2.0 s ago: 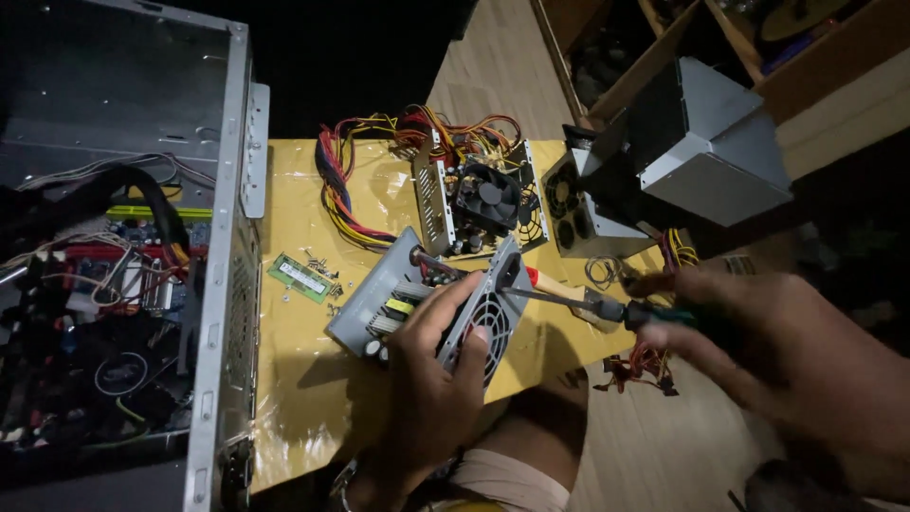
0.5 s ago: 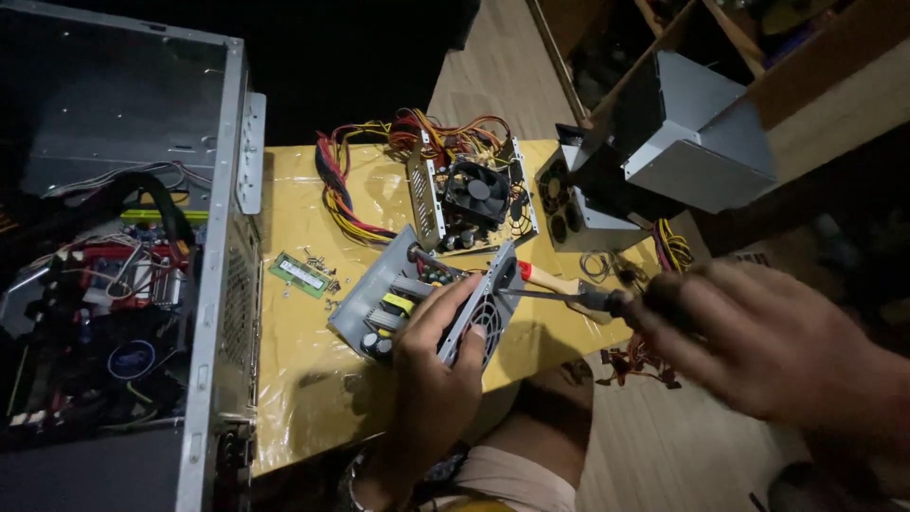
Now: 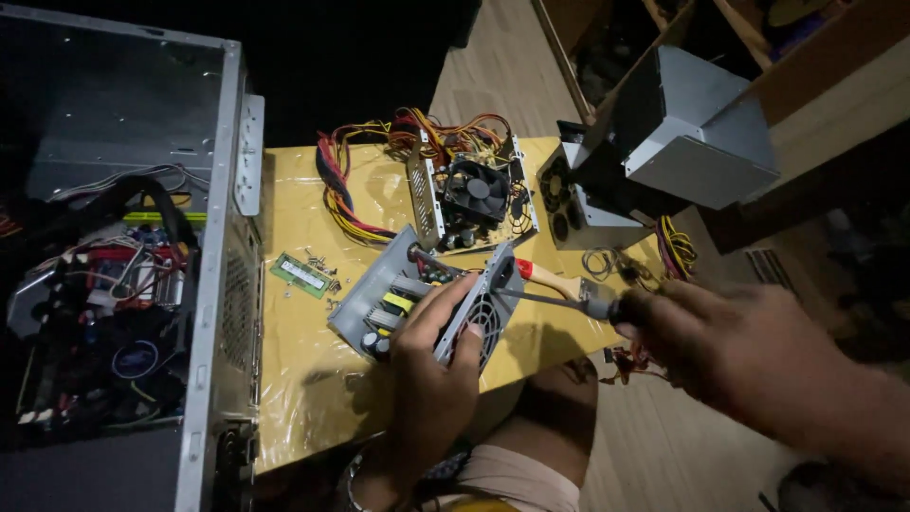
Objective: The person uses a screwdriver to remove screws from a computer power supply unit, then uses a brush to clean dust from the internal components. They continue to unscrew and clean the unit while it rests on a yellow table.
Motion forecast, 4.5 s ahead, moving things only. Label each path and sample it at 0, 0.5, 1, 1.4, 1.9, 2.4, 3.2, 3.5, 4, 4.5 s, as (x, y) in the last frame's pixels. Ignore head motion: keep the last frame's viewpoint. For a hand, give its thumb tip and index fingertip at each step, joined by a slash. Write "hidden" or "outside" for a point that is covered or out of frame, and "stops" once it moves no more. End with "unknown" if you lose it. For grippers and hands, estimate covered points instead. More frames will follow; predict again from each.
green-handled screwdriver: (600, 307) (600, 309) (602, 309) (605, 336) (609, 340) (603, 345) (599, 359) stops
open power supply unit with red fan: (424, 306) (426, 307) (433, 304) (437, 307) (440, 309) (443, 309) (451, 312) stops
left hand: (466, 328)/(477, 277) (473, 331)/(482, 284) (480, 334)/(490, 287) (490, 339)/(499, 292) (496, 343)/(504, 299) (501, 345)/(508, 300) (516, 349)/(520, 310) (515, 351)/(523, 311) stops
right hand: (637, 347)/(623, 303) (645, 354)/(618, 293) (663, 352)/(627, 292) (641, 359)/(618, 323) (640, 370)/(631, 340) (629, 356)/(631, 382) (618, 363)/(629, 387) (617, 373)/(625, 393) (618, 374)/(628, 397) (620, 378)/(629, 390)

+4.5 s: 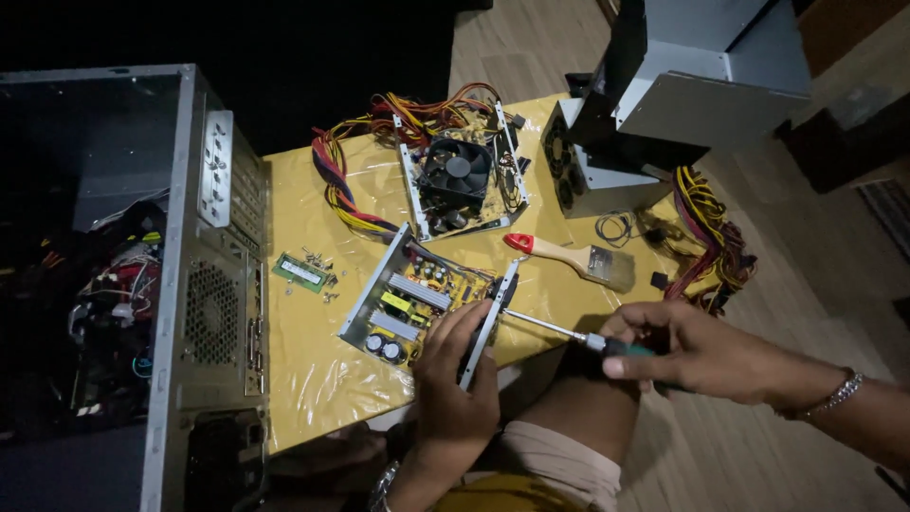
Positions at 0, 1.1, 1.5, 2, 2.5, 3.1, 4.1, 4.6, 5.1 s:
green-handled screwdriver: (596, 343) (580, 231) (587, 235) stops
wooden paintbrush with red handle tip: (572, 257) (572, 257) (572, 257) (572, 257) (565, 251) (553, 261) (453, 246) (479, 242) (497, 266)
open power supply unit with red fan: (429, 306) (425, 314) (425, 323) (420, 325) (419, 323) (430, 320) (429, 327) (415, 323) (419, 322)
left hand: (480, 345)/(486, 304) (446, 392)/(443, 353) (353, 385)/(344, 355) (368, 349)/(324, 318) (363, 343)/(336, 319) (350, 283)/(369, 265) (424, 238)/(423, 253) (428, 228)/(407, 256) (427, 231)/(419, 255)
right hand: (604, 360)/(618, 373) (612, 252)/(594, 227) (591, 279)/(597, 266) (587, 280)/(593, 268) (577, 280)/(586, 261) (570, 280)/(565, 256) (435, 273)/(423, 257) (432, 269)/(426, 262) (436, 283)/(440, 274)

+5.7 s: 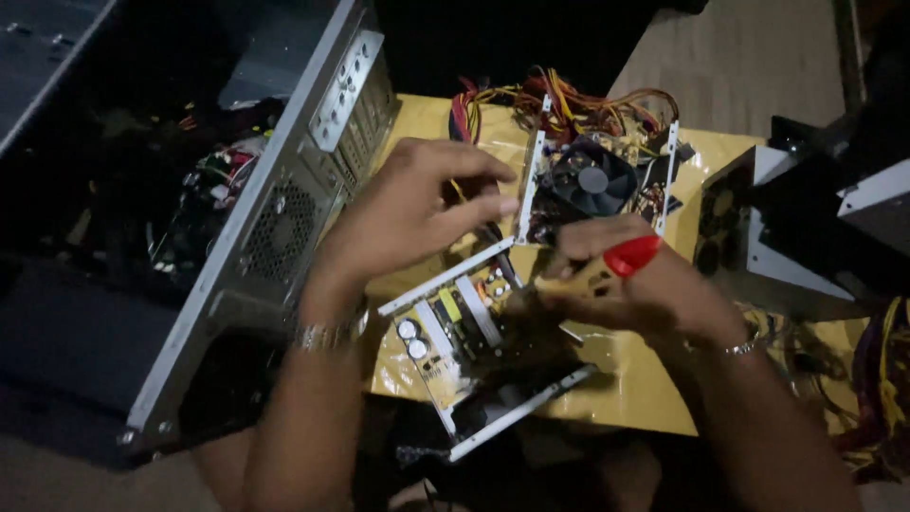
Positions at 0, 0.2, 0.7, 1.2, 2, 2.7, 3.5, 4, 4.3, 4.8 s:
wooden paintbrush with red handle tip: (583, 280) (583, 280) (562, 289) (562, 312) (563, 300) (674, 382) (668, 367) (672, 379) (752, 444) (594, 377)
open power supply unit with red fan: (481, 341) (481, 341) (489, 341) (490, 343) (488, 342) (457, 357) (462, 352) (481, 345) stops
left hand: (514, 208)/(519, 184) (441, 314)/(439, 290) (462, 390)/(453, 330) (453, 373)/(456, 330) (451, 378)/(454, 334) (403, 370)/(426, 329) (411, 370)/(437, 324) (426, 358)/(457, 313) (420, 370)/(434, 325) (462, 453)/(439, 333)
right hand: (537, 297)/(554, 296) (536, 294)/(542, 283) (525, 301)/(545, 314) (523, 319)/(538, 320) (542, 313)/(563, 339) (636, 394)/(610, 322) (636, 366)/(657, 350) (684, 368)/(666, 330) (691, 411)/(713, 352) (545, 373)/(553, 349)

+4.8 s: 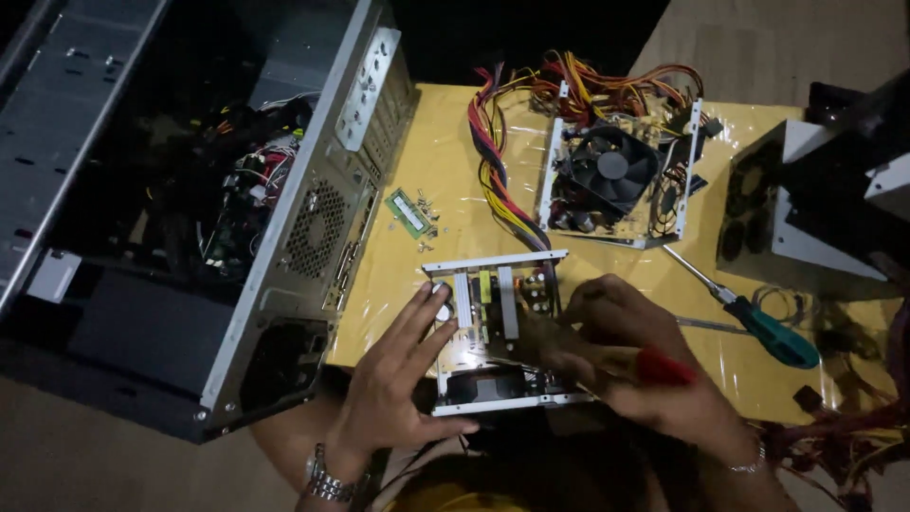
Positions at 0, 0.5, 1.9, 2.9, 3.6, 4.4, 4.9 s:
wooden paintbrush with red handle tip: (604, 357) (508, 331) (475, 347) (524, 363) (553, 361) (584, 341) (587, 321)
open power supply unit with red fan: (500, 333) (471, 330) (448, 313) (475, 325) (483, 320) stops
left hand: (484, 425)/(459, 319) (446, 386)/(431, 323) (398, 340)/(401, 351) (422, 349)/(431, 342) (423, 345)/(435, 333) (423, 355)/(440, 340) (432, 351)/(434, 345)
right hand: (557, 354)/(566, 331) (472, 336)/(472, 314) (456, 364)/(449, 338) (509, 366)/(509, 344) (531, 358)/(527, 340) (562, 340)/(572, 343) (561, 308)/(566, 312)

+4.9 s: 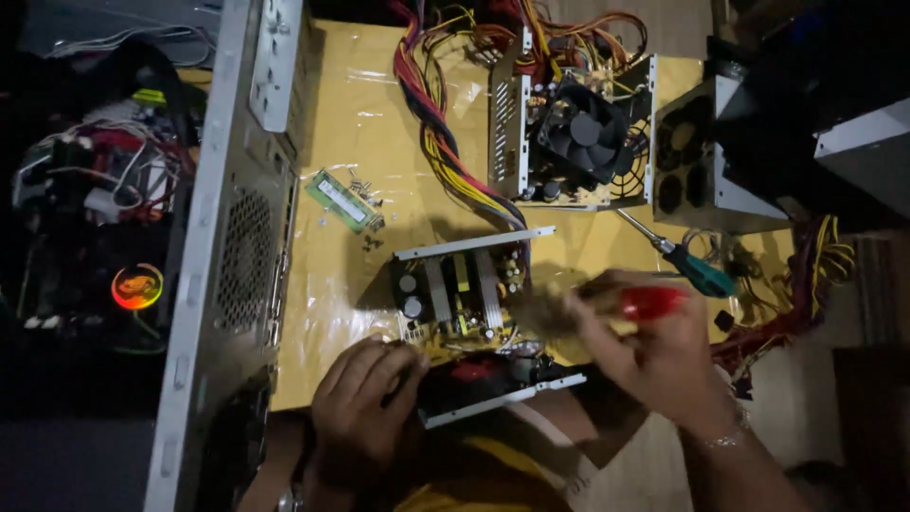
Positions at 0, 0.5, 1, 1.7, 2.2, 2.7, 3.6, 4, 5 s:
wooden paintbrush with red handle tip: (597, 306) (593, 275) (613, 299) (605, 271) (635, 267) (552, 313) (441, 372) (412, 301) (649, 438)
open power supply unit with red fan: (476, 323) (490, 322) (495, 322) (489, 321) (495, 324) (479, 328) (435, 337) (418, 342) (522, 349)
left hand: (422, 371)/(421, 362) (459, 413)/(436, 369) (483, 406)/(461, 361) (474, 400)/(456, 365) (478, 409)/(458, 362) (451, 411)/(434, 369) (423, 421)/(402, 389) (408, 414)/(386, 397) (569, 449)/(520, 463)
right hand: (565, 296)/(571, 299) (564, 298)/(567, 298) (600, 287)/(607, 305) (580, 266)/(591, 283) (604, 285)/(608, 299) (552, 314)/(542, 313) (422, 384)/(432, 367) (392, 335)/(420, 339) (595, 454)/(621, 392)

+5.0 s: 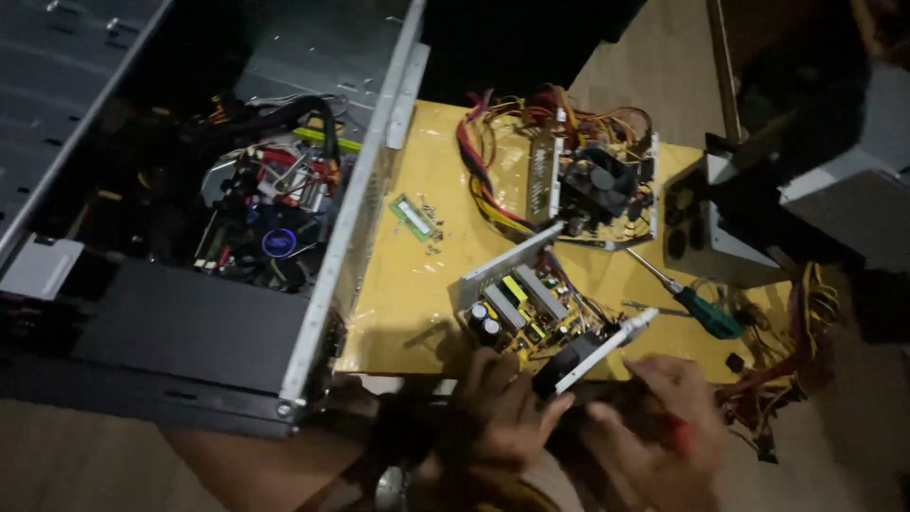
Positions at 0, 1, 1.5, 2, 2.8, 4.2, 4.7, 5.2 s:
wooden paintbrush with red handle tip: (648, 407) (681, 358) (700, 361) (702, 410) (685, 326) (727, 397) (713, 401) (712, 368)
open power supply unit with red fan: (546, 313) (621, 325) (602, 312) (619, 302) (600, 321) (626, 308) (627, 302) (628, 295)
left hand: (579, 394)/(537, 409) (653, 473)/(633, 336) (597, 358)/(572, 315) (596, 328)/(580, 316) (586, 335)/(579, 316) (598, 331)/(602, 336) (620, 328)/(611, 353) (635, 331)/(614, 354)
right hand: (602, 421)/(625, 367) (651, 333)/(648, 304) (683, 337)/(663, 320) (671, 404)/(658, 381) (635, 360)/(667, 357) (681, 387)/(676, 376) (684, 376)/(683, 384) (676, 373)/(672, 380)

